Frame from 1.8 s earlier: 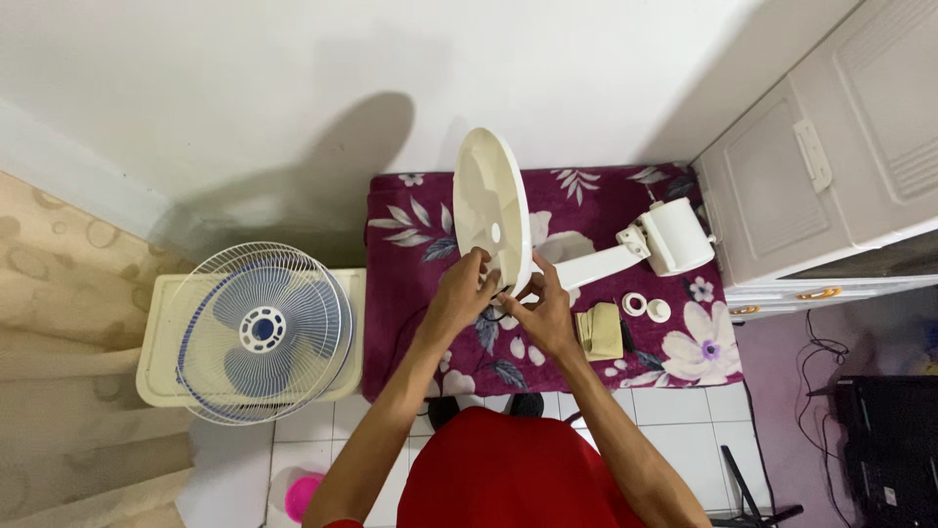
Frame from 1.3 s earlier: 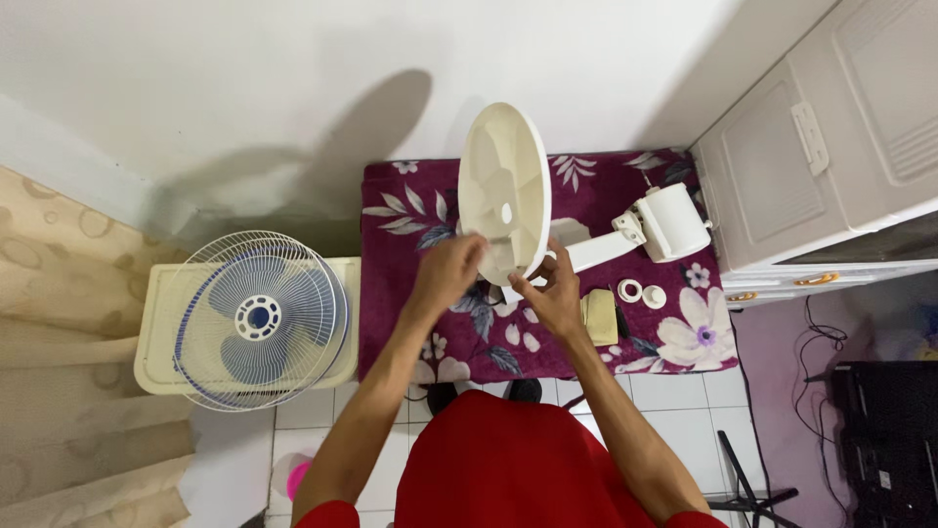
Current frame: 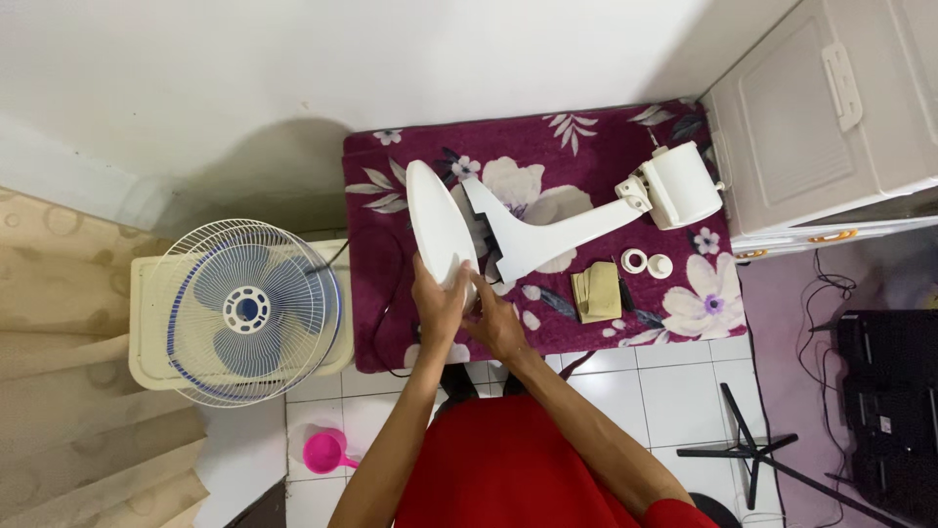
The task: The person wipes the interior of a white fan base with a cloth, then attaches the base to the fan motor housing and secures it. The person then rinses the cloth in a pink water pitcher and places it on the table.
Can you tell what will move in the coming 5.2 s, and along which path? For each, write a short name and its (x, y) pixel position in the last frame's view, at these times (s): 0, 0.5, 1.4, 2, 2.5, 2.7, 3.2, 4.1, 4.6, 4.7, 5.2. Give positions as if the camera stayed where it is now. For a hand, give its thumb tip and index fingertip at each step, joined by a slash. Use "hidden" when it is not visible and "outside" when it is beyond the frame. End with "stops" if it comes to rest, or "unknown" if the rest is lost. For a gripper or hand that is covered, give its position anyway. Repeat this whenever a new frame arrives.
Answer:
round white fan base: (441, 232) (437, 229) (436, 228) (426, 230) (442, 233) (444, 240) (447, 245) (489, 233) (504, 232) (506, 230) (519, 240)
white fan motor housing with neck: (624, 207) (622, 206) (665, 163) (638, 187) (624, 228) (614, 231) (607, 243) (611, 220) (582, 161) (577, 153) (558, 156)
left hand: (467, 263)/(437, 245) (449, 247)/(433, 232) (431, 237)/(390, 211) (427, 244)/(378, 223) (437, 254)/(390, 225) (427, 242)/(388, 217) (433, 256)/(387, 223) (431, 223)/(414, 223) (474, 262)/(462, 263) (482, 271)/(469, 269) (476, 272)/(467, 275)
right hand: (457, 320)/(472, 272) (588, 226)/(601, 234) (603, 182)/(636, 176) (568, 192)/(617, 179) (556, 220)/(606, 206) (543, 229)/(584, 213) (558, 238)/(581, 204) (574, 244)/(569, 202) (546, 198)/(553, 163) (542, 192)/(551, 152) (542, 188)/(544, 146)

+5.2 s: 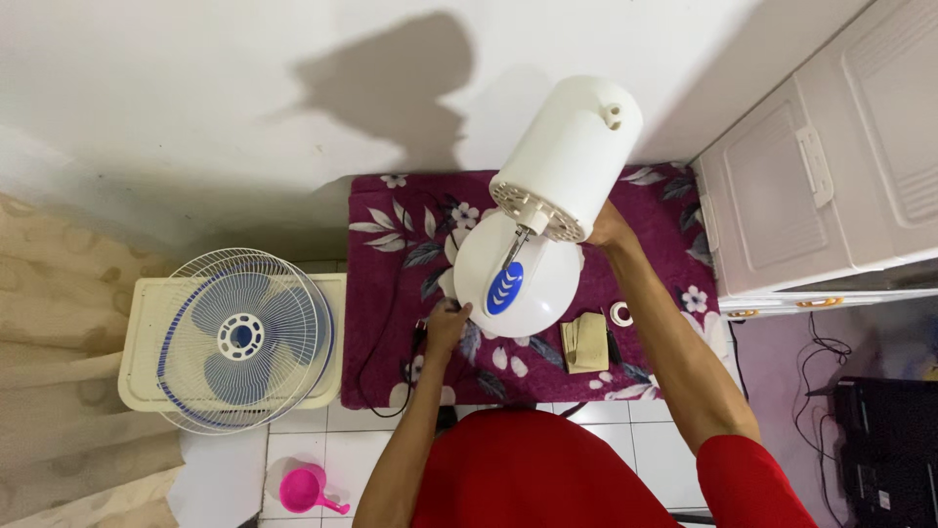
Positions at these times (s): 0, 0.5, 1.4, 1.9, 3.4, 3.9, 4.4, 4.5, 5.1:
round white fan base: (517, 274) (509, 284) (505, 272) (500, 272) (503, 268) (503, 271) (483, 270) (476, 262) (458, 263)
white fan motor housing with neck: (557, 191) (532, 191) (529, 180) (525, 173) (526, 166) (530, 171) (601, 185) (643, 185) (687, 199)
left hand: (474, 305)/(464, 309) (481, 316)/(476, 316) (482, 292)/(448, 275) (498, 289)/(446, 260) (492, 250)/(450, 217) (476, 242)/(457, 218) (456, 226)/(440, 215) (450, 223)/(440, 209) (459, 245)/(443, 214)
right hand: (541, 223)/(544, 183) (535, 232)/(532, 202) (522, 223)/(527, 194) (519, 287)/(550, 265) (511, 253)/(545, 225) (487, 213)/(501, 198) (530, 224)/(541, 206) (558, 218)/(565, 197) (577, 217)/(586, 200)

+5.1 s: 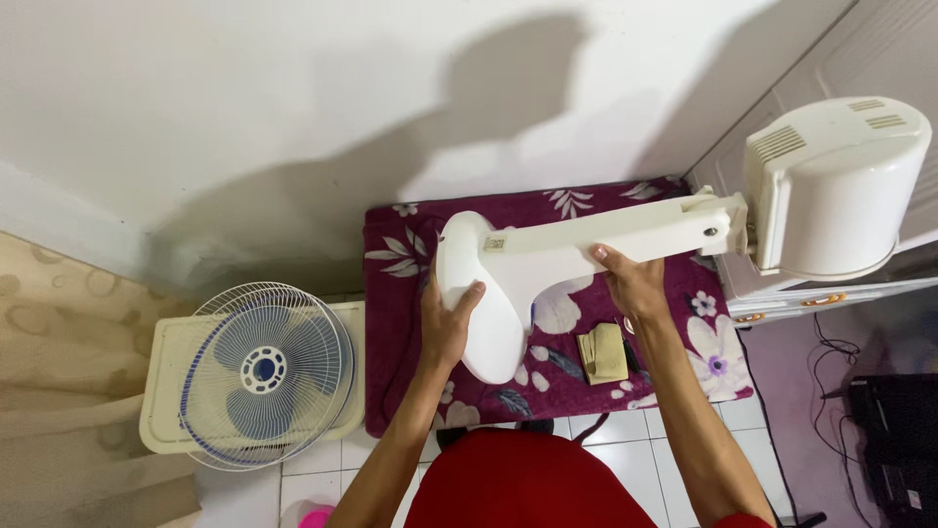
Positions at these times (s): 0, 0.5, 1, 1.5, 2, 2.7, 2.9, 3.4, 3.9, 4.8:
round white fan base: (481, 298) (483, 287) (519, 285) (532, 282) (550, 275) (548, 291) (551, 291) (552, 293) (545, 283) (548, 280)
white fan motor housing with neck: (711, 224) (682, 217) (619, 203) (595, 246) (584, 195) (596, 184) (597, 183) (594, 180) (586, 175) (596, 176)
black power cord with plug: (414, 339) (414, 339) (414, 339) hidden hidden hidden hidden hidden (421, 310) (445, 281)
left hand: (481, 280)/(463, 249) (467, 263)/(423, 229) (574, 246)/(550, 188) (546, 248)/(552, 208) (552, 221)/(543, 194) (557, 221)/(559, 201) (558, 220)/(557, 196) (551, 230)/(542, 202) (453, 347)/(439, 337) (381, 282)/(367, 275)
right hand: (598, 246)/(605, 228) (556, 237)/(572, 223) (530, 229)/(541, 217) (555, 247)/(562, 226) (563, 229)/(559, 211) (552, 229)/(555, 213) (552, 223)/(551, 205) (551, 233)/(557, 207) (556, 263)/(579, 231) (528, 332)/(532, 324)

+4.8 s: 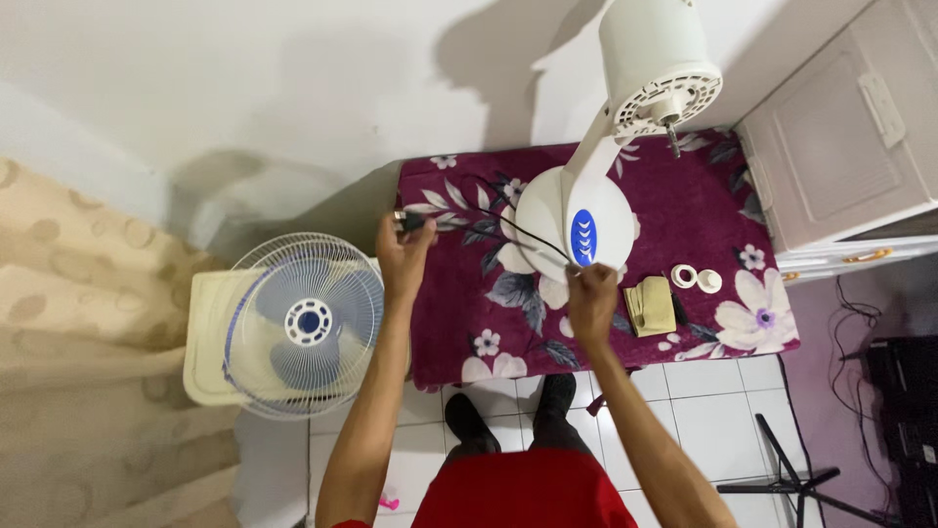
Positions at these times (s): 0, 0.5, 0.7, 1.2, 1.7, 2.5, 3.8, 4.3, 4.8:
black power cord with plug: (495, 219) (510, 210) (507, 211) (518, 234) (518, 234) (518, 234) (518, 234) (518, 234) hidden
pale yellow cloth: (649, 307) (649, 307) (649, 307) (649, 307) (658, 318) (553, 522) outside outside outside
left hand: (431, 223)/(416, 218) (475, 259)/(471, 252) (477, 272)/(467, 262) (578, 309)/(573, 302) (612, 347)/(602, 337) (536, 509)/(530, 491) outside outside outside
right hand: (569, 276)/(572, 269) (528, 257)/(538, 242) (531, 258)/(543, 241) (657, 324)/(659, 325) (663, 330)/(671, 327) (544, 481)/(534, 470) outside outside outside

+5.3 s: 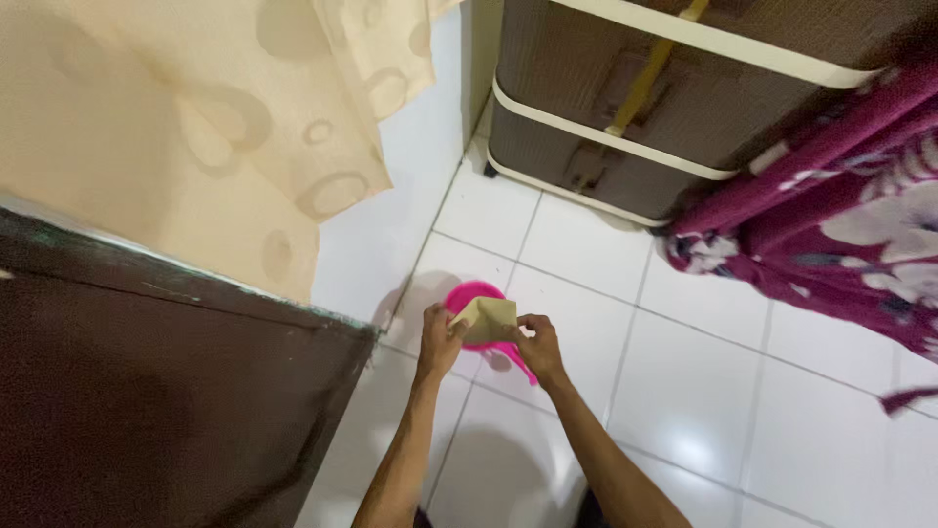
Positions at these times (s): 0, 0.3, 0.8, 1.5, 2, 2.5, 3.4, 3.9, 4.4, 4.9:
left hand: (466, 323)/(455, 319) (463, 319)/(455, 312) (464, 331)/(464, 320) (463, 329)/(469, 318) (463, 328)/(464, 331) (465, 315)/(466, 316) (481, 329)/(473, 314) (475, 314)/(470, 306) (472, 305)/(473, 302) (479, 336)/(475, 311)
right hand: (508, 326)/(515, 327) (500, 324)/(507, 322) (492, 328)/(486, 314) (484, 328)/(474, 319) (479, 333)/(486, 328) (491, 319)/(488, 315) (488, 319)/(482, 311) (496, 312)/(497, 308) (475, 341)/(483, 315) (499, 330)/(489, 310)

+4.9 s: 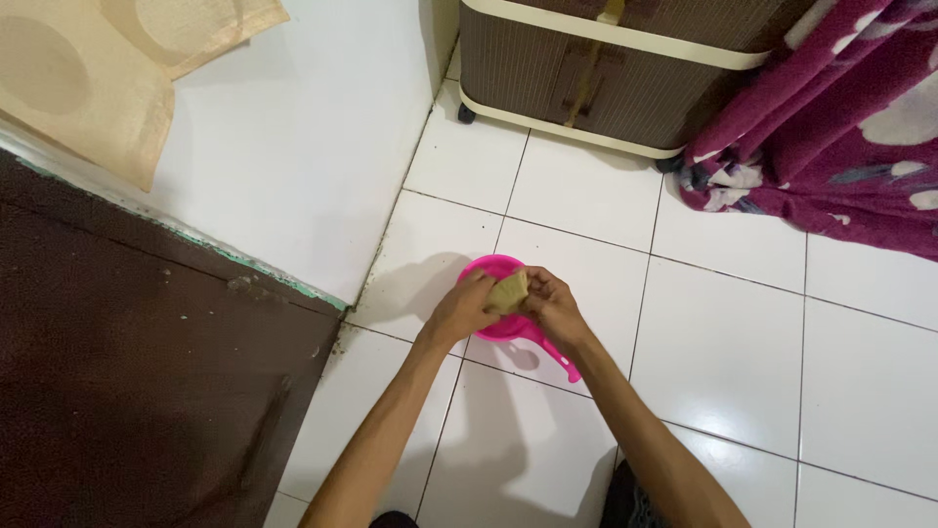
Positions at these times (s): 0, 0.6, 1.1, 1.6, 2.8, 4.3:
left hand: (500, 312)/(495, 279) (482, 300)/(485, 298) (487, 313)/(487, 315) (488, 315)/(488, 317) (483, 299)/(487, 295) (485, 297)/(487, 295)
right hand: (526, 303)/(514, 277) (508, 321)/(511, 310) (505, 300)/(505, 297) (508, 303)/(510, 304) (504, 309)/(504, 302) (492, 308)/(506, 300)

